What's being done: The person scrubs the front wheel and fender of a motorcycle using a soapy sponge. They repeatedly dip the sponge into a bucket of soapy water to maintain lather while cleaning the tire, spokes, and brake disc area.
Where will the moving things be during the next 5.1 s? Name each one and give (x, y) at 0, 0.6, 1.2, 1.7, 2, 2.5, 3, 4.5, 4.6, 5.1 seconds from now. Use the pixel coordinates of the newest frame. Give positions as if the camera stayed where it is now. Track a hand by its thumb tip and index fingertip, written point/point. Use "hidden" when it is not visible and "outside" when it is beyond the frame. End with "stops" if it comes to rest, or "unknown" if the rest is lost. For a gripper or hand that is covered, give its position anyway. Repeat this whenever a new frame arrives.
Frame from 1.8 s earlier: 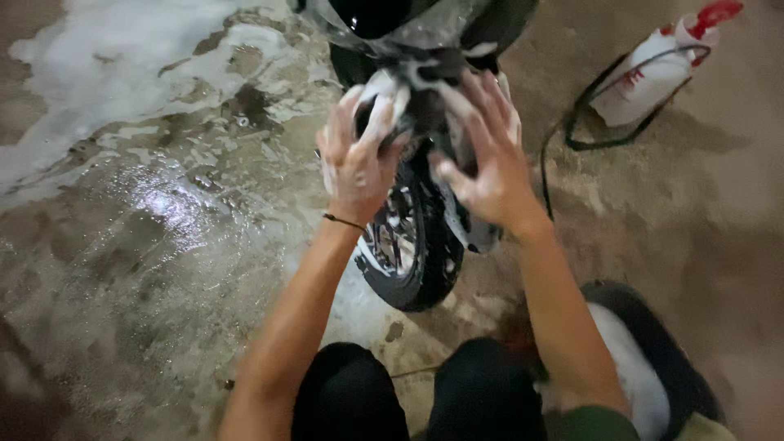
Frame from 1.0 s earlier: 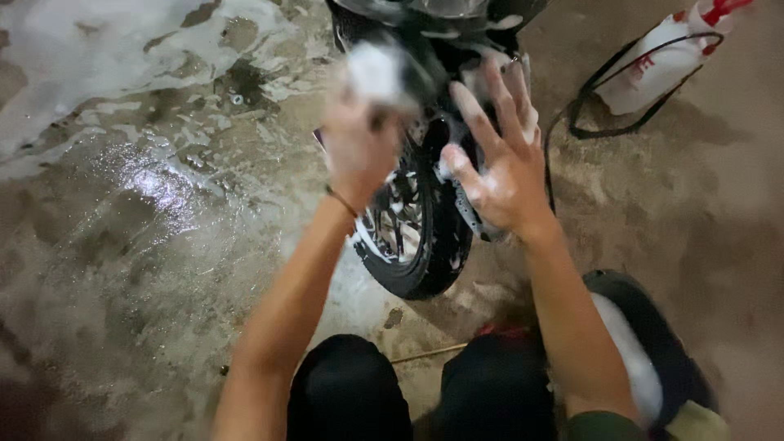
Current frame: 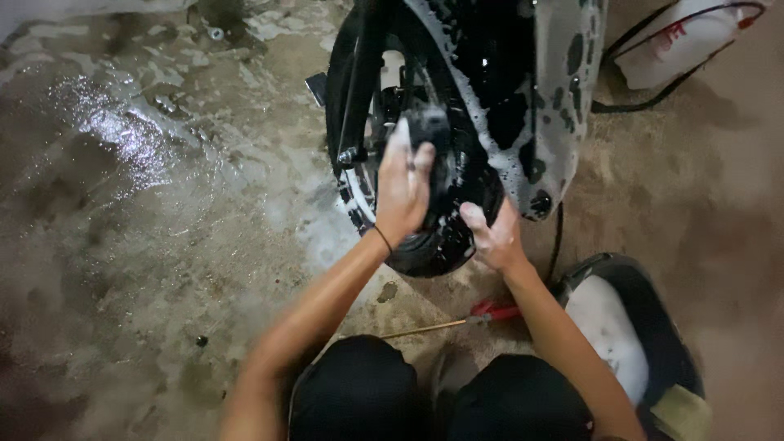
black soapy sponge: (425, 141) (411, 196) (389, 229) (364, 219) (348, 199) (358, 233) (347, 218) (362, 255) (358, 242) (342, 216)
left hand: (424, 151)/(416, 125) (428, 207)/(423, 172) (398, 246)/(393, 221) (381, 226)/(371, 206) (369, 200)/(358, 184) (377, 232)/(366, 220) (372, 208)/(362, 202) (386, 252)/(384, 235) (375, 238)/(372, 227) (370, 207)/(361, 203)
right hand: (466, 205)/(470, 173) (464, 207)/(474, 173) (457, 209)/(478, 172) (416, 229)/(426, 216) (416, 224)/(429, 222) (417, 230)/(431, 227) (415, 226)/(430, 226) (415, 229)/(431, 233) stops

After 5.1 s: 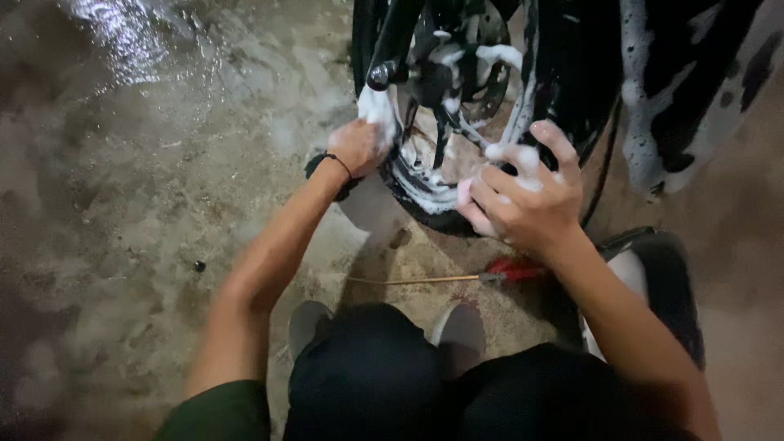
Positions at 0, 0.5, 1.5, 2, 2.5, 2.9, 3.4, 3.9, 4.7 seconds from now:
black soapy sponge: (355, 149) (406, 140) (418, 114) (416, 145) (429, 106) (426, 103) (440, 121) (419, 117) (386, 131)
left hand: (388, 143)/(378, 137) (426, 144)/(413, 115) (430, 118)/(420, 97) (453, 136)/(437, 119) (467, 115)/(477, 91) (469, 112)/(484, 92) (488, 107)/(481, 109) (429, 128)/(434, 111) (403, 129)/(395, 116)

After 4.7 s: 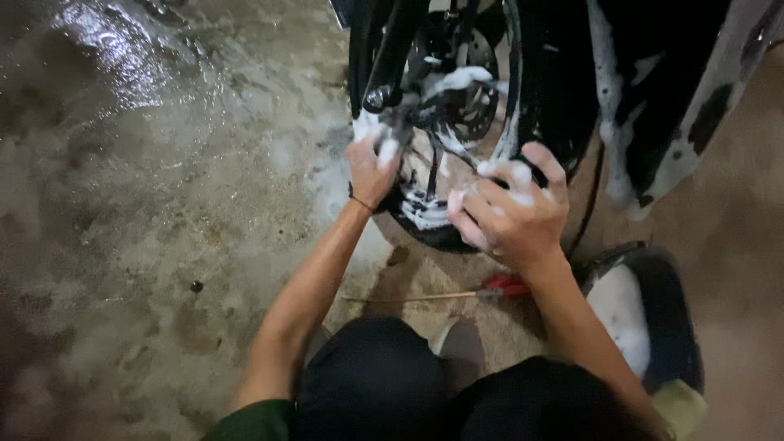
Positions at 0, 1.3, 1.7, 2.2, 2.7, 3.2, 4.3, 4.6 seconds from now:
black soapy sponge: (383, 149) (378, 167) (375, 177) (379, 142) (359, 133) (367, 139) (397, 148) (399, 160)
left hand: (400, 147)/(392, 135) (411, 159)/(403, 136) (408, 168)/(400, 155) (394, 136)/(396, 114) (386, 118)/(389, 110) (388, 137)/(395, 126) (393, 109)/(387, 98) (399, 137)/(393, 125)
right hand: (458, 189)/(475, 205) (462, 188)/(479, 205) (465, 183)/(480, 198) (468, 184)/(482, 199) (464, 189)/(483, 205) (466, 186)/(483, 202) (465, 183)/(482, 198) (469, 182)/(480, 189)

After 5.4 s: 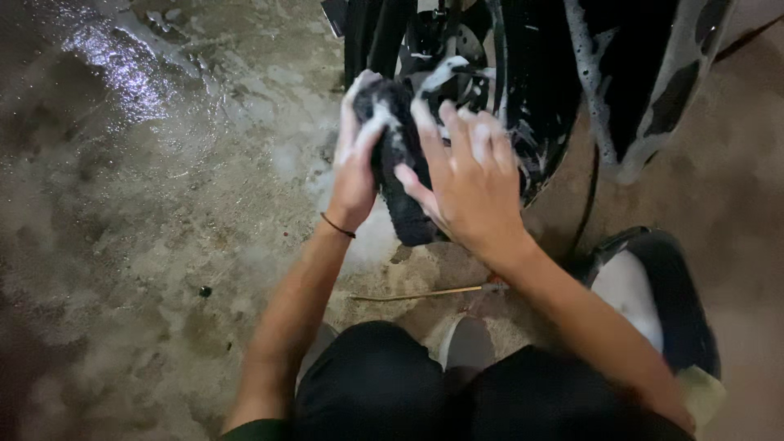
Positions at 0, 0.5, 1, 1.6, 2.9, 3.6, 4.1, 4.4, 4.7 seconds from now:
black soapy sponge: (397, 147) (508, 95) (484, 49) (489, 54) (456, 64) (457, 137) (440, 68) (430, 58) (424, 32)
left hand: (378, 112)/(367, 70) (378, 125)/(370, 90) (400, 150)/(397, 113) (401, 154)/(396, 114) (401, 138)/(390, 127) (369, 126)/(387, 100) (418, 53)/(430, 29) (444, 72)/(419, 24) (438, 26)/outside
right hand: (402, 170)/(420, 106) (417, 102)/(376, 55) (410, 75)/(416, 65) (430, 70)/(431, 50) (406, 59)/(411, 45) (407, 143)/(411, 118) (416, 106)/(425, 66) (415, 156)/(418, 137) (419, 156)/(432, 135)

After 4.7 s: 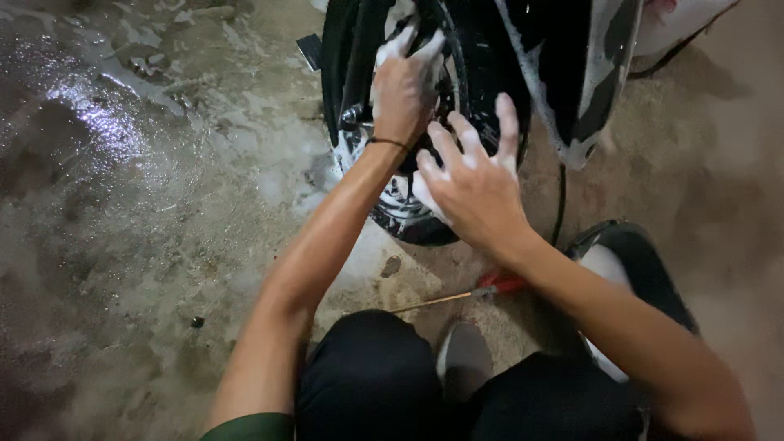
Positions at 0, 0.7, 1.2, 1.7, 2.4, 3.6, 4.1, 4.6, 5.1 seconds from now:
black soapy sponge: (414, 67) (408, 73) (398, 109) (425, 153) outside (585, 336) (601, 341) (781, 360) outside
left hand: (426, 62)/(435, 24) (429, 48)/(428, 48) (417, 81)/(415, 74) (426, 123)/(397, 84) outside (548, 338)/(569, 310) (558, 325)/(573, 314) (718, 360)/(755, 315) (734, 296)/outside
right hand: (422, 177)/(432, 157) (433, 178)/(446, 174) (432, 174)/(448, 171) (425, 217)/(461, 132) (724, 339)/outside (588, 358)/(610, 332) (630, 371)/(635, 339) (750, 368)/outside (756, 288)/outside

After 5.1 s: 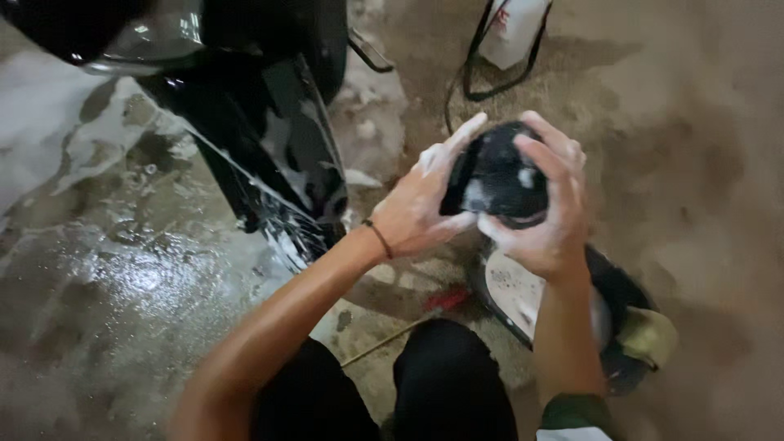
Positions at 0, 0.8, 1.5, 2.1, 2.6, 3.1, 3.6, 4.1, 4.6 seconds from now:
black soapy sponge: (502, 175) (277, 133) (255, 114) (274, 117) (335, 133) (315, 95) (301, 73) (317, 131) (347, 107)
left hand: (475, 221)/(478, 117) (307, 154)/(273, 106) (255, 112)/(244, 105) (293, 137)/(274, 124) (319, 101)/(319, 75) (264, 108)/(185, 76) (249, 94)/(227, 51) (280, 122)/(225, 63) (308, 141)/(255, 81)
right hand: (485, 208)/(520, 142) (341, 152)/(341, 97) (337, 162)/(346, 103) (341, 155)/(348, 102) (336, 155)/(335, 81) (286, 114)/(286, 53) (277, 96)/(287, 56) (312, 146)/(321, 118) (350, 127)/(353, 86)

